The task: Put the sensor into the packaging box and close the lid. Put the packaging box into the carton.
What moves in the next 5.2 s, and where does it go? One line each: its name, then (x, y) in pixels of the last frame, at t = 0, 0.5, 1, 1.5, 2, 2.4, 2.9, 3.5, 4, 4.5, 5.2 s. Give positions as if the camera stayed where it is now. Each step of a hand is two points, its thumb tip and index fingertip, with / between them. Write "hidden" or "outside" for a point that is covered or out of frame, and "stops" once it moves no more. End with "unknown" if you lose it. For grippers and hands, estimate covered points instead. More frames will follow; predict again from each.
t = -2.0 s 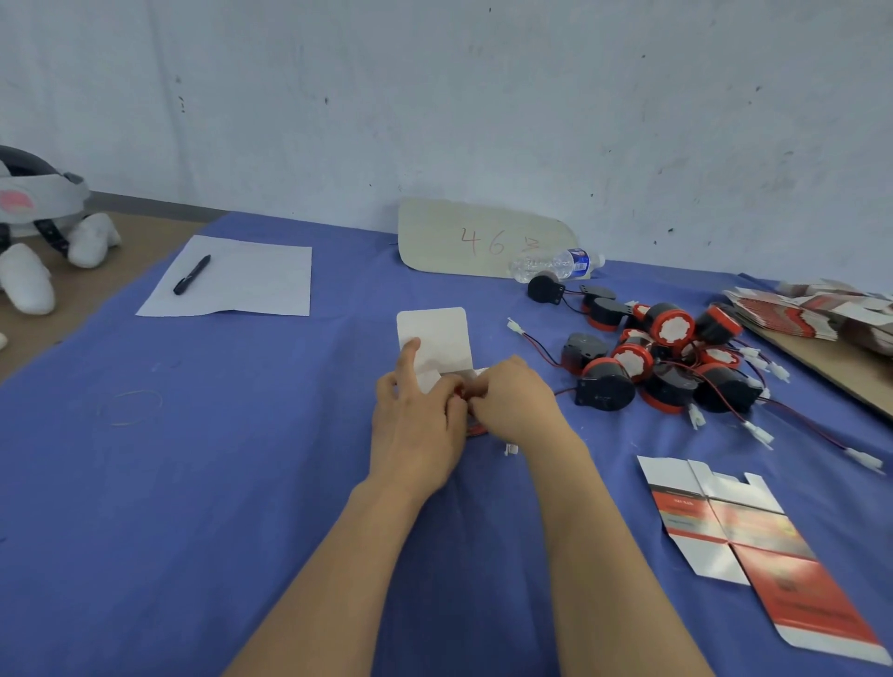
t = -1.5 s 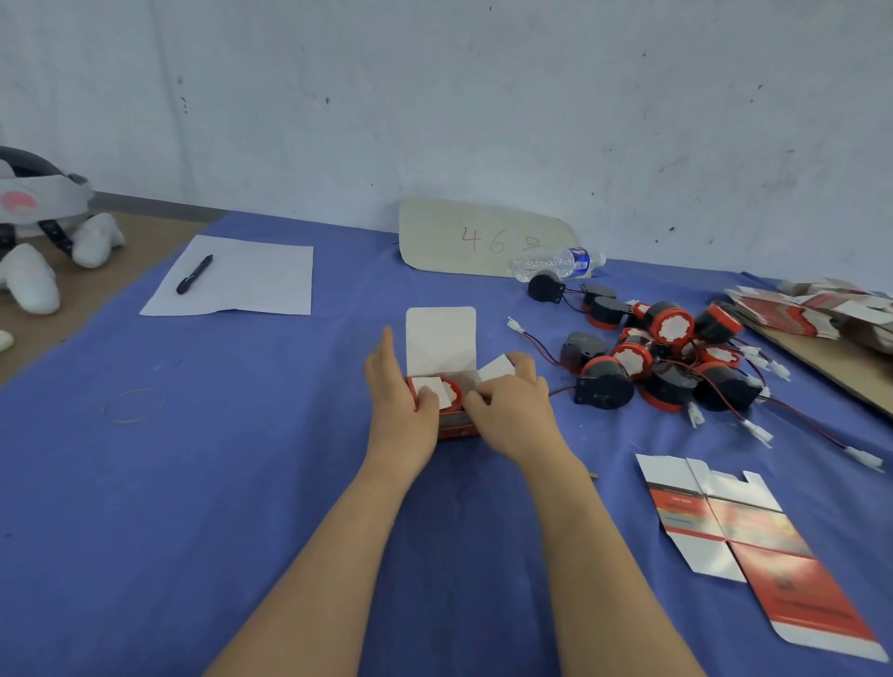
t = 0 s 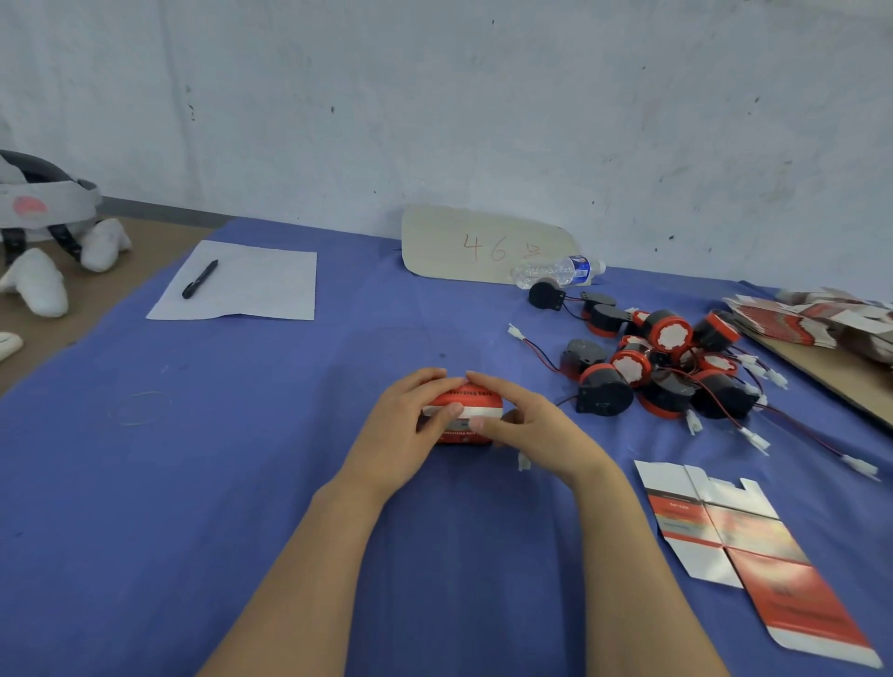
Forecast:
red packaging box: (463, 415) (464, 417) (454, 406) (444, 403) (443, 403) (442, 407) outside hidden hidden hidden hidden
red packaging box: (742, 549) (742, 549) (742, 549) (742, 549) (742, 549) (742, 549) (742, 549) (742, 549) (739, 536) (526, 365) (465, 385)
left hand: (455, 402)/(463, 373) (439, 404)/(461, 376) (434, 391)/(418, 355) (450, 397)/(443, 366) (430, 385)/(407, 364) (423, 394)/(424, 377) outside outside (693, 481)/(671, 481) (495, 318)/(480, 332) (433, 367)/(440, 331)
right hand: (468, 414)/(462, 374) (475, 402)/(455, 382) (480, 382)/(459, 394) (469, 398)/(457, 377) (477, 393)/(455, 414) (476, 394)/(452, 409) outside outside (793, 541)/(819, 577) (587, 336)/(565, 343) (478, 375)/(481, 328)

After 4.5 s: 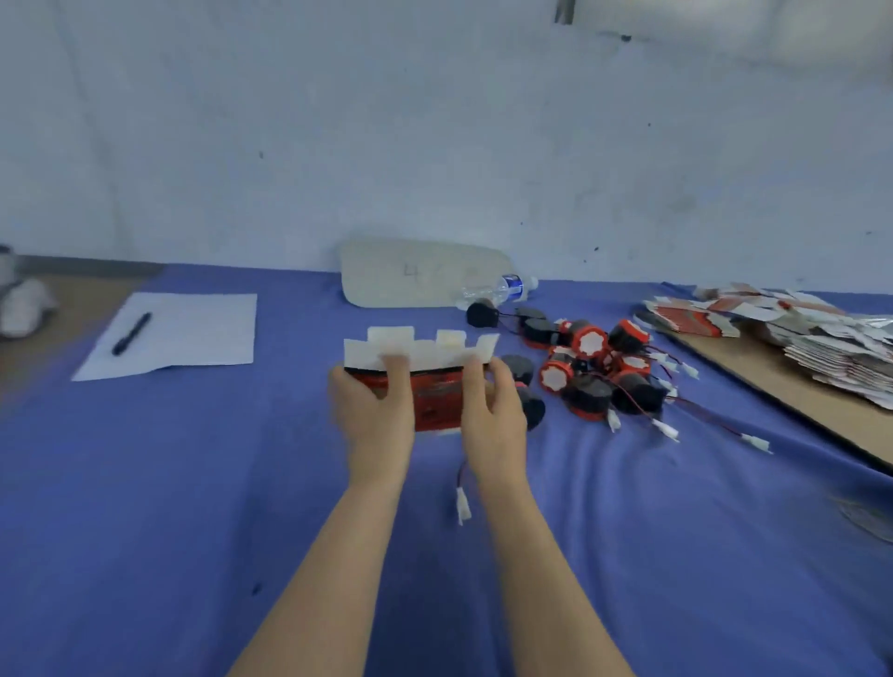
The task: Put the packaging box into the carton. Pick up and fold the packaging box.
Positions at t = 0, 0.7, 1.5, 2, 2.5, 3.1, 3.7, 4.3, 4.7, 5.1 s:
red packaging box: (426, 387) (378, 411) (374, 420) (367, 426) (369, 420) (347, 435) (363, 420) (362, 435) (358, 428) (358, 441)
left hand: (390, 348)/(379, 362) (343, 399)/(342, 366) (344, 407)/(351, 369) (319, 389)/(353, 368) (315, 393)/(346, 366) (263, 383)/(335, 390) (335, 392)/(352, 397) (320, 401)/(333, 406) (352, 421)/(364, 392) (336, 418)/(336, 401)
right hand: (471, 355)/(456, 363) (389, 401)/(388, 356) (377, 402)/(355, 380) (369, 420)/(360, 393) (352, 411)/(358, 393) (339, 410)/(334, 411) (373, 419)/(362, 395) (383, 396)/(382, 388) (368, 422)/(352, 415) (369, 435)/(336, 420)

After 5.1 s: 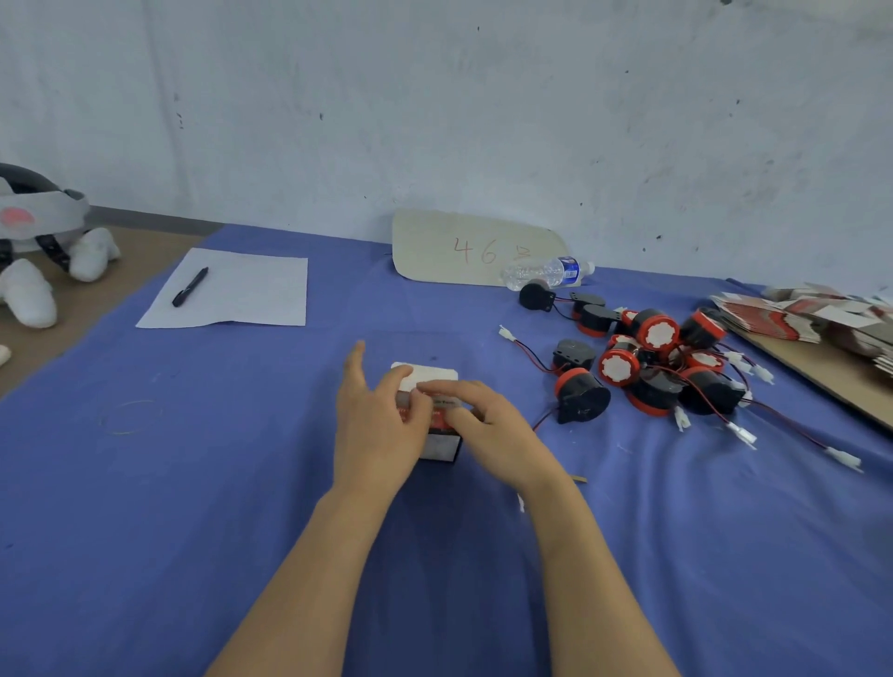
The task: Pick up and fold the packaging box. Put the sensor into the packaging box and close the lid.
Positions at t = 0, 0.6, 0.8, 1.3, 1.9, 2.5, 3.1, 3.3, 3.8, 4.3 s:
red packaging box: (431, 415) (446, 380) (440, 393) (431, 409) (419, 382) (426, 416) (419, 419) (418, 420) (438, 415) (437, 416)
red and black wired sensor: (580, 395) (580, 395) (580, 395) (580, 395) (556, 364) (413, 374) (411, 395) (413, 395) (418, 400) (417, 401)
left hand: (412, 388)/(411, 371) (430, 394)/(433, 333) (421, 381)/(412, 354) (372, 391)/(379, 386) (373, 370)/(350, 341) (367, 382)/(369, 406) (373, 382)/(377, 405) (376, 381)/(385, 397) (426, 389)/(399, 391) (425, 395)/(413, 392)
right hand: (445, 409)/(414, 390) (448, 407)/(438, 370) (464, 377)/(466, 373) (481, 404)/(476, 384) (533, 364)/(570, 349) (451, 379)/(439, 322) (427, 365)/(434, 373) (438, 378)/(437, 367) (495, 382)/(483, 381) (467, 404)/(442, 408)

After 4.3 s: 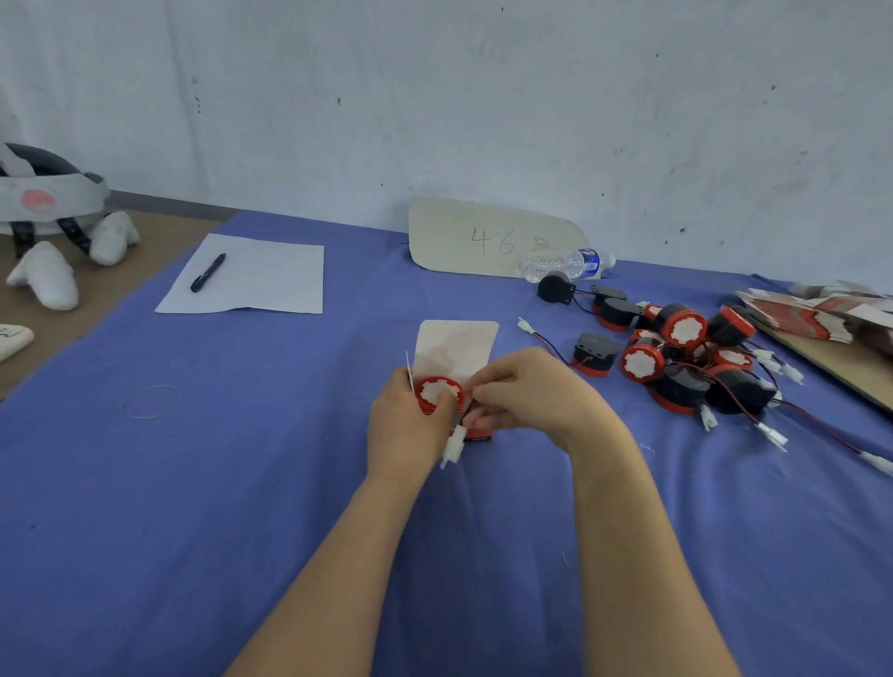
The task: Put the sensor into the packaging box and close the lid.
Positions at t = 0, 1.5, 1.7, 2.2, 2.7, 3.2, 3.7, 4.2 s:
left hand: (444, 387)/(431, 384) (447, 383)/(426, 384) (447, 384)/(426, 387) (447, 386)/(430, 387) (450, 389)/(428, 391) (451, 389)/(433, 386) (453, 388)/(433, 394) (469, 389)/(442, 366)
right hand: (489, 398)/(463, 401) (498, 354)/(519, 366) (475, 368)/(493, 384) (478, 388)/(495, 419) (487, 381)/(496, 394) (472, 386)/(473, 393) (503, 376)/(496, 384) (496, 387)/(487, 357)

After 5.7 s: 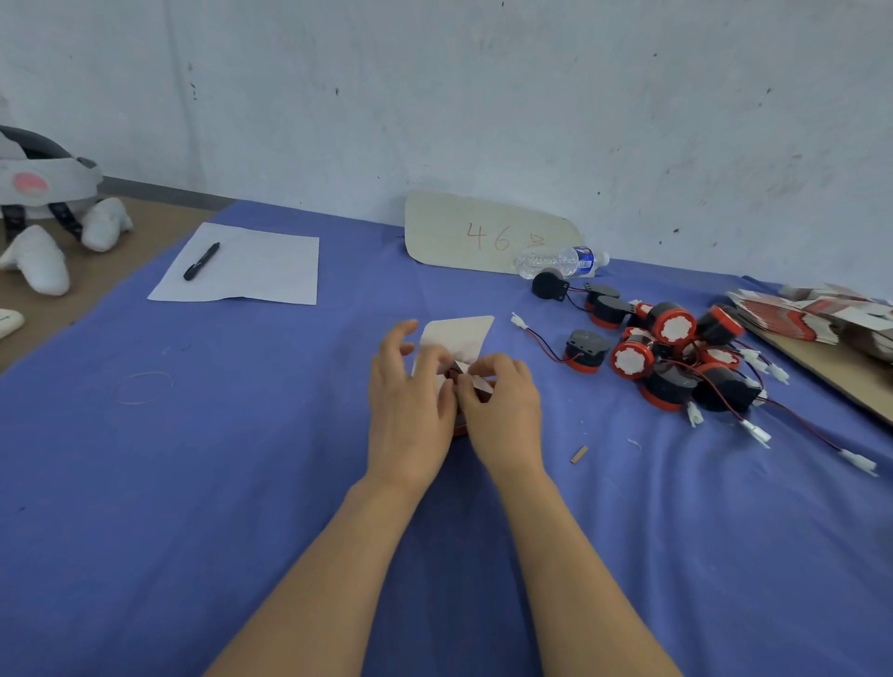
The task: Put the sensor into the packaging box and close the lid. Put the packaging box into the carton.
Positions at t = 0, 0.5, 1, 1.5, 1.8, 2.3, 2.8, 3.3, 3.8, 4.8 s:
red packaging box: (456, 388) (465, 393) (459, 400) (457, 411) (465, 403) (464, 402) (461, 400) (460, 395) (453, 394) hidden
red and black wired sensor: (453, 384) (470, 396) hidden hidden hidden hidden hidden hidden hidden hidden
left hand: (440, 381)/(444, 360) (451, 386)/(468, 370) (436, 386)/(461, 364) (424, 396)/(449, 381) (450, 399)/(466, 369) (453, 400)/(458, 368) (444, 387)/(459, 365) (443, 375)/(452, 366) (436, 385)/(402, 357) unknown
right hand: (462, 375)/(469, 368) (500, 352)/(494, 364) (473, 377)/(472, 368) (456, 412)/(444, 375) (472, 402)/(459, 367) (481, 400)/(469, 368) (477, 384)/(469, 367) (484, 370)/(459, 372) (479, 385)/(457, 377) unknown

